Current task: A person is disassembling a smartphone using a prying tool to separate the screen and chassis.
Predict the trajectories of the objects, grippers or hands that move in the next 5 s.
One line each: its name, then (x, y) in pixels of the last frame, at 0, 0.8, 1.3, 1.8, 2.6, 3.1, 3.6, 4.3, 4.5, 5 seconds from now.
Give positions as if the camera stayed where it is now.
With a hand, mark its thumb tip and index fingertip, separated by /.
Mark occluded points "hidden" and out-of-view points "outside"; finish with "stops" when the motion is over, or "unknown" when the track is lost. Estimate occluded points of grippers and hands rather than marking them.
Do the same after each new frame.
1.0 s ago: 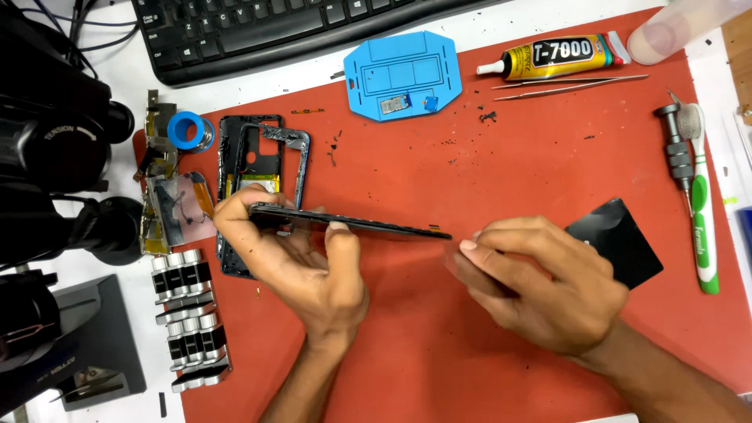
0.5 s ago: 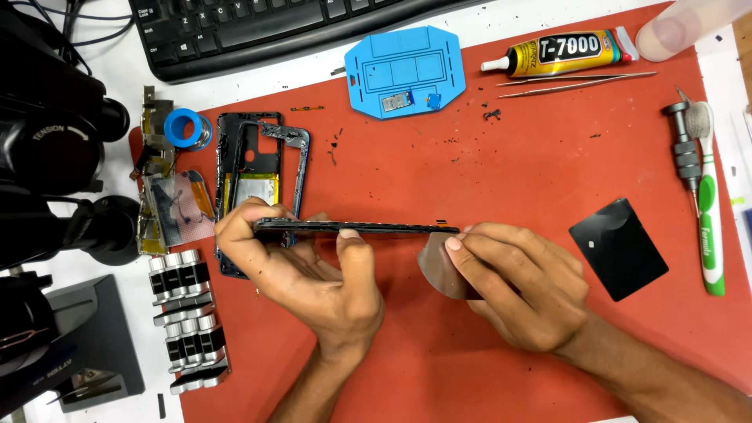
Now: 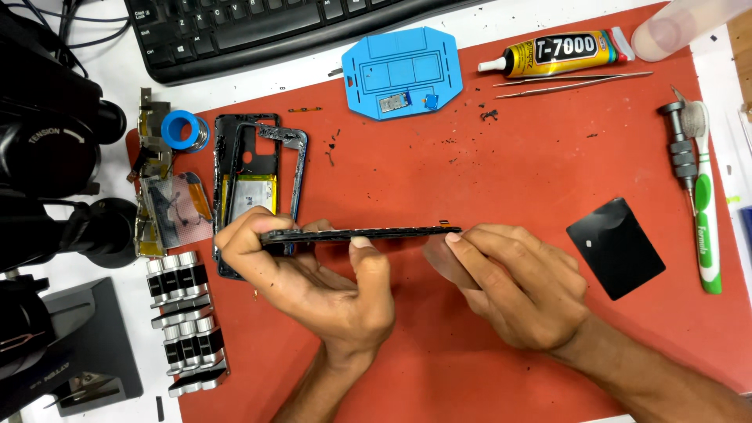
smartphone screen and chassis with blue circuit board: (360, 234) (363, 234) (358, 226) (355, 225) (359, 235) (355, 225) (353, 223) (341, 220) (343, 224) (349, 237)
thin rounded metal prying tool: (449, 261) (446, 267) (437, 256) (437, 246) (456, 252) (438, 258) (427, 254) (418, 238) (424, 235) (442, 253)
left hand: (357, 247)/(294, 232) (362, 251)/(295, 233) (357, 241)/(289, 223) (357, 237)/(286, 221) (368, 250)/(304, 229) (358, 244)/(288, 220) (355, 239)/(288, 220) (347, 229)/(279, 214) (348, 235)/(287, 217) (359, 247)/(297, 225)
right hand: (432, 243)/(453, 237) (492, 262)/(453, 242) (471, 255)/(446, 231) (421, 233)/(438, 222) (451, 235)/(450, 232) (465, 253)/(444, 226) (449, 252)/(437, 221) (454, 216)/(424, 205) (456, 210)/(427, 220) (456, 234)/(433, 232)

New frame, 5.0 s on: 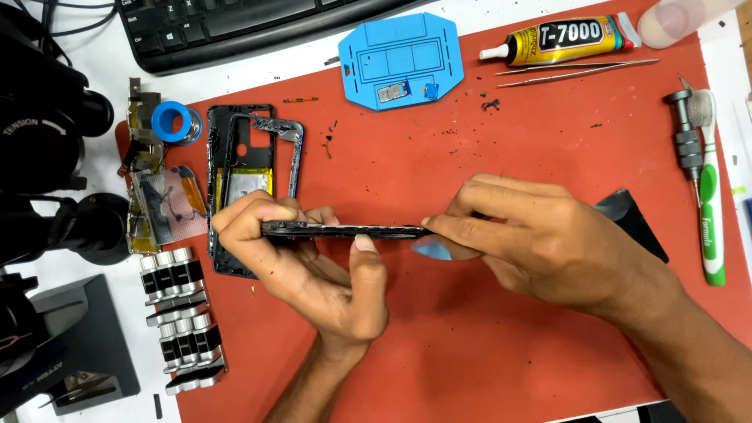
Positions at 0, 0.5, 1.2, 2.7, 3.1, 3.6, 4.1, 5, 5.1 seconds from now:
smartphone screen and chassis with blue circuit board: (348, 230) (358, 239) (372, 228) (459, 193) (445, 189) (450, 211) (450, 206) (442, 206) (443, 205)
thin rounded metal prying tool: (443, 247) (455, 266) (468, 247) (572, 165) (529, 168) (516, 192) (511, 194) (493, 191) (493, 190)
left hand: (359, 241)/(293, 219) (375, 252)/(306, 225) (392, 241)/(323, 203) (448, 272)/(351, 180) (427, 230)/(382, 127) (413, 233)/(418, 189) (417, 206)/(406, 140) (389, 236)/(407, 155) (390, 236)/(409, 152)
right hand: (457, 227)/(434, 224) (485, 237)/(443, 235) (462, 237)/(445, 216) (505, 206)/(507, 148) (475, 182)/(487, 142) (446, 236)/(458, 147) (441, 221)/(472, 141) (427, 217)/(467, 147) (427, 217)/(467, 147)

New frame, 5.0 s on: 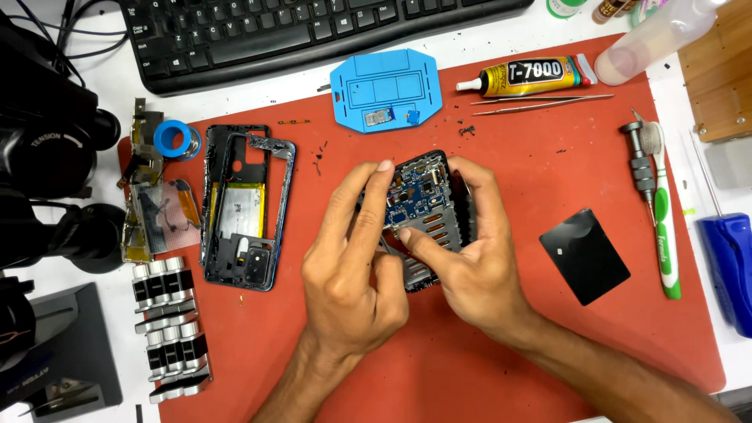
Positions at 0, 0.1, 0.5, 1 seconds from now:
left hand: (366, 244)/(382, 173) (368, 244)/(384, 170) (366, 247)/(382, 171) (381, 235)/(356, 155)

